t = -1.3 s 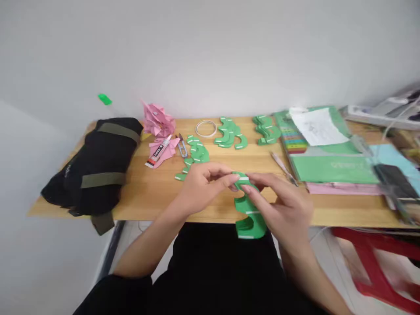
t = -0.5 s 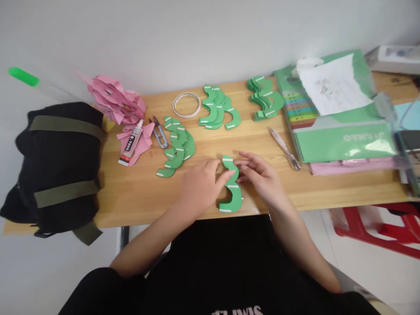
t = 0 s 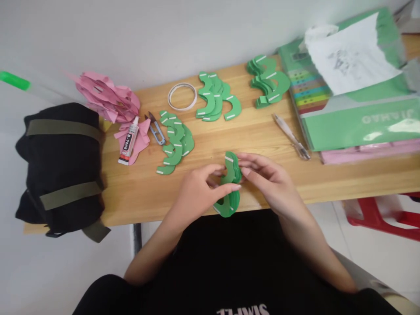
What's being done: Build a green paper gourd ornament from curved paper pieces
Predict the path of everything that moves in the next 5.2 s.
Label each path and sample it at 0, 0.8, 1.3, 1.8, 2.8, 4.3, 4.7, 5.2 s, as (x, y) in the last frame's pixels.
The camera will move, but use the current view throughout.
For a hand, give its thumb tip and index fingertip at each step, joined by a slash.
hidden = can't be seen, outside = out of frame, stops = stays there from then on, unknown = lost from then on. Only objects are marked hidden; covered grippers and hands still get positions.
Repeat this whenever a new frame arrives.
green paper honeycomb gourd: (230, 185) (220, 185) (234, 191) (230, 197) (225, 180) stops
left hand: (239, 186)/(229, 173) (211, 166)/(216, 171) (226, 180)/(224, 180) (213, 175)/(218, 180) (220, 183)/(226, 176) (227, 197)/(231, 175) (224, 199)/(232, 174) (225, 195)/(233, 174)
right hand: (241, 169)/(238, 157) (236, 184)/(233, 159) (228, 190)/(235, 156) (237, 183)/(233, 161) (236, 173)/(224, 166) (235, 172)/(230, 168) (238, 170)/(231, 166) (239, 171)/(231, 165)

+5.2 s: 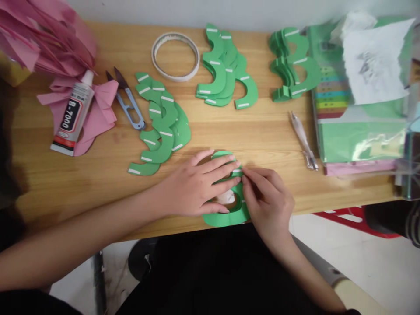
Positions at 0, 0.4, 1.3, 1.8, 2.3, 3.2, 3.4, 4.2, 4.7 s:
left hand: (230, 208)/(239, 181) (230, 207)/(240, 180) (231, 205)/(238, 182) (231, 205)/(238, 181) (230, 203)/(240, 179) (230, 200)/(237, 182) (229, 201)/(236, 182) (231, 199)/(236, 183) (229, 199)/(225, 186)
right hand: (248, 179)/(240, 171) (246, 176)/(240, 172) (246, 184)/(239, 176) (246, 185)/(240, 176) (245, 173)/(244, 174) (244, 176)/(242, 178) (245, 177)/(244, 177) (244, 175)/(242, 178) (247, 181)/(247, 183)

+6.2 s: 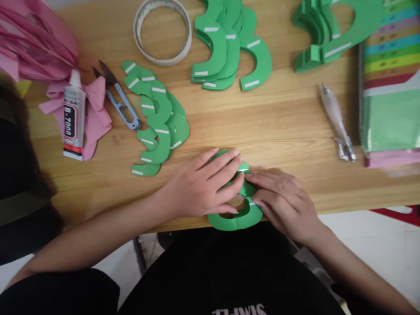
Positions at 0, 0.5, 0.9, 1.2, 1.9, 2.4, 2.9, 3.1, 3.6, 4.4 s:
green paper honeycomb gourd: (235, 192) (236, 197) (238, 209) (237, 209) (243, 224) (235, 198) (232, 189) (233, 185) stops
left hand: (241, 210)/(243, 180) (238, 211)/(239, 177) (241, 199)/(253, 171) (237, 203)/(257, 168) (232, 213)/(246, 190) (252, 245)/(256, 222) (246, 235)/(254, 212) (246, 233)/(253, 212) (245, 230)/(253, 211) (247, 229)/(254, 212)
right hand: (256, 197)/(251, 197) (256, 197)/(251, 198) (273, 197)/(272, 203) outside outside (314, 189)/(307, 180) (262, 210)/(252, 202) (262, 211)/(252, 205) (264, 208)/(253, 206) (266, 207)/(257, 208)

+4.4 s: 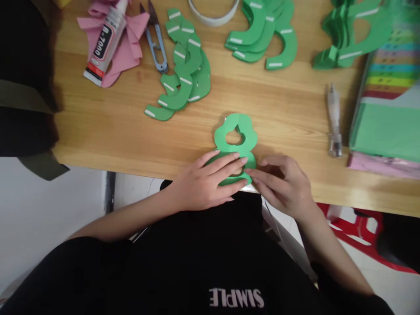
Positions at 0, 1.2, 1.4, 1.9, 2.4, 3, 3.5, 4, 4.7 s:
right hand: (257, 178)/(250, 174) (257, 179)/(248, 173) (256, 181)/(247, 176) (258, 179)/(248, 174) (251, 173)/(250, 169) (250, 172)/(250, 168) (249, 172)/(251, 168) (253, 170)/(251, 169) (252, 170)/(252, 169)

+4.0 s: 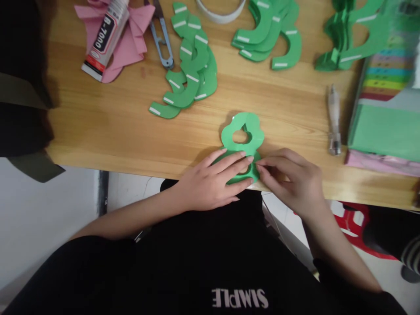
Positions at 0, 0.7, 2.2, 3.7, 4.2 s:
left hand: (238, 196)/(251, 179) (241, 196)/(249, 171) (246, 199)/(253, 178) stops
right hand: (260, 168)/(258, 167) (259, 168)/(259, 167) (263, 167)/(262, 168) (272, 190)/(276, 190) (271, 194)/(276, 195)

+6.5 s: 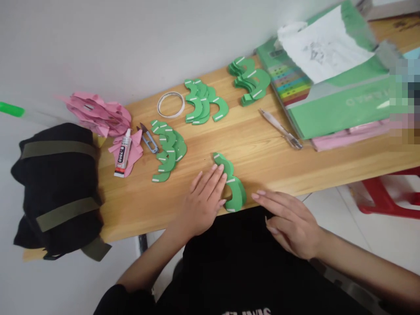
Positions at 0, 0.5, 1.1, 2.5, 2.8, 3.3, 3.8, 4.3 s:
green paper honeycomb gourd: (231, 182) (231, 181) (230, 181) (231, 182) (234, 185) (237, 182) (233, 178) (227, 192)
left hand: (225, 200)/(226, 177) (217, 226)/(229, 184) (218, 223)/(225, 181) (232, 205)/(233, 175) (244, 195)/(229, 163) (257, 188)/(224, 158) (258, 195)/(222, 157) (237, 215)/(233, 206)
right hand: (267, 222)/(267, 228) (246, 227)/(232, 217) (249, 214)/(233, 201) (248, 215)/(240, 212) (288, 163)/(287, 165) (342, 19)/(351, 7) (336, 39)/(329, 47) (260, 201)/(261, 193)

